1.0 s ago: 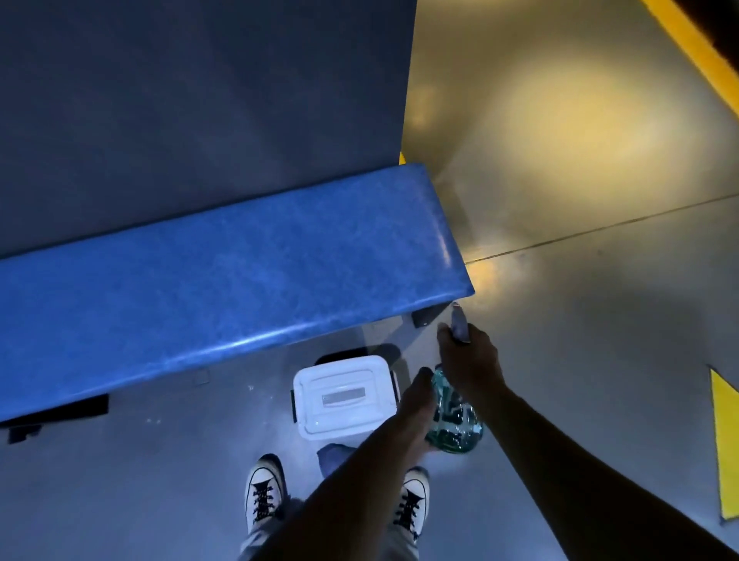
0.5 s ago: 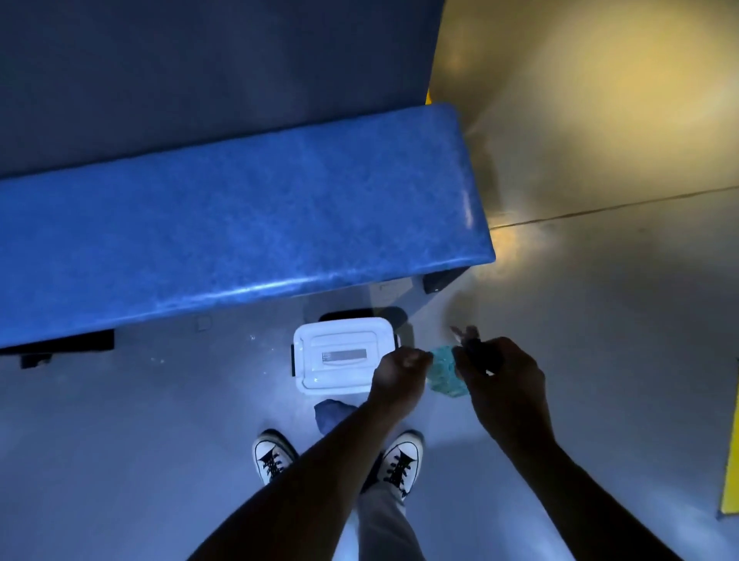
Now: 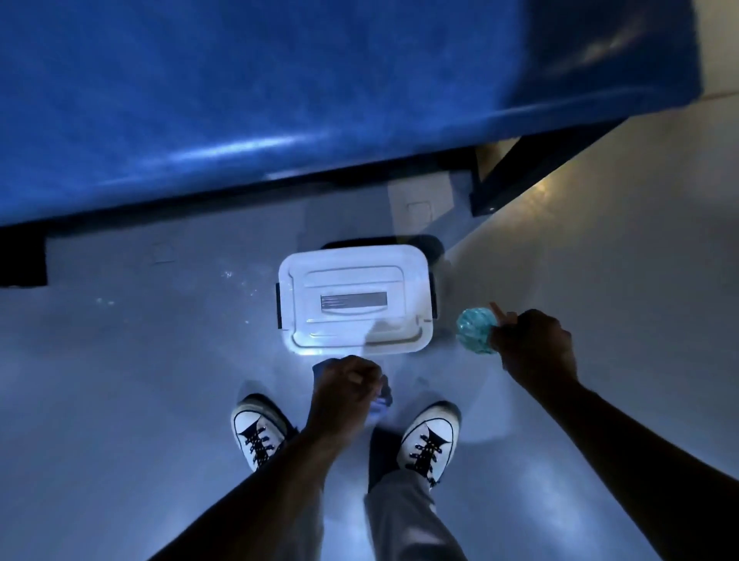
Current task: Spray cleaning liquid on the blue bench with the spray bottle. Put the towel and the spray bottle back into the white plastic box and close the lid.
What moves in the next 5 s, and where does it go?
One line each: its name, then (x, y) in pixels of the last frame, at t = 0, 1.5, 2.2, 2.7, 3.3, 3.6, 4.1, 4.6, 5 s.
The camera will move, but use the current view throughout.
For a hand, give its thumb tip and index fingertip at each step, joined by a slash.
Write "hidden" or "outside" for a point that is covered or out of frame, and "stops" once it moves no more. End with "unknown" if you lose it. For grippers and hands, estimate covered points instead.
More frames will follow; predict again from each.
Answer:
green spray bottle: (479, 330) (465, 328) (465, 328) (465, 328) (472, 341) (470, 355) (404, 320) (365, 303) (360, 301)
white plastic lid with gray handle: (353, 301) (342, 348) (469, 413) (473, 401) stops
blue towel: (380, 394) (380, 394) (380, 394) (380, 394) (362, 393) (350, 380) (336, 300) stops
left hand: (374, 385)/(375, 387) (285, 341)/(285, 334) (413, 413)/(414, 405) (381, 407)/(385, 388) (353, 398)/(354, 375) (348, 386)/(344, 364) (334, 302)/(325, 309) (317, 345)/(323, 336) (321, 333)/(325, 329)
right hand: (496, 332)/(505, 344) (412, 344)/(428, 330) (521, 418)/(535, 409) (484, 400)/(504, 380) (449, 355)/(479, 331) (443, 373)/(486, 331) (379, 344)/(406, 302) (365, 327)/(366, 284) (364, 322)/(372, 283)

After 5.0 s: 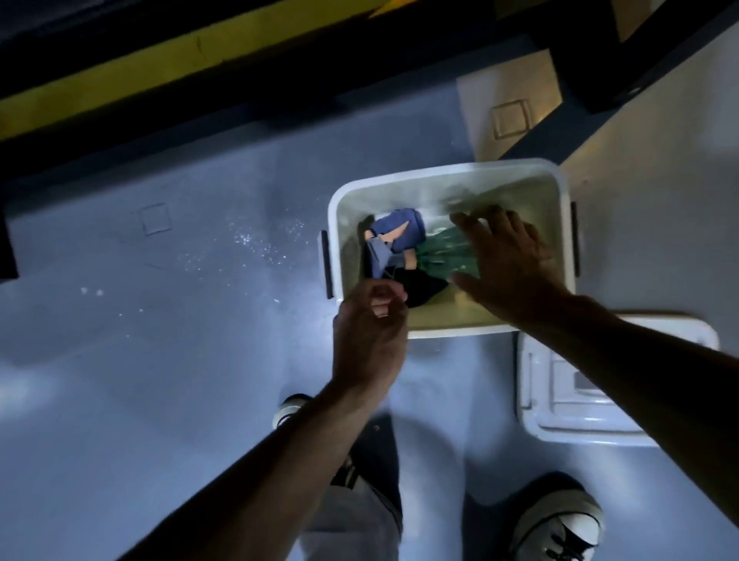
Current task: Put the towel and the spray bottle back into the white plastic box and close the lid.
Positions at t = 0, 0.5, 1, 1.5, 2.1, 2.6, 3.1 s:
green spray bottle: (439, 253) (455, 256) (455, 256) (455, 256) hidden hidden hidden
white plastic lid with gray handle: (606, 384) (606, 384) (611, 383) (668, 397) (455, 257) (449, 253) (447, 253)
left hand: (397, 302)/(403, 294) (539, 377)/(530, 364) (538, 385)/(531, 379) (542, 399)/(523, 389) (343, 252)/(333, 267) (350, 261)/(332, 252) (344, 252)/(335, 263)
right hand: (454, 281)/(461, 221) (703, 369)/(709, 367) (670, 369)/(694, 380) outside (545, 249)/(584, 227) (542, 247)/(573, 241) (534, 245)/(567, 250)

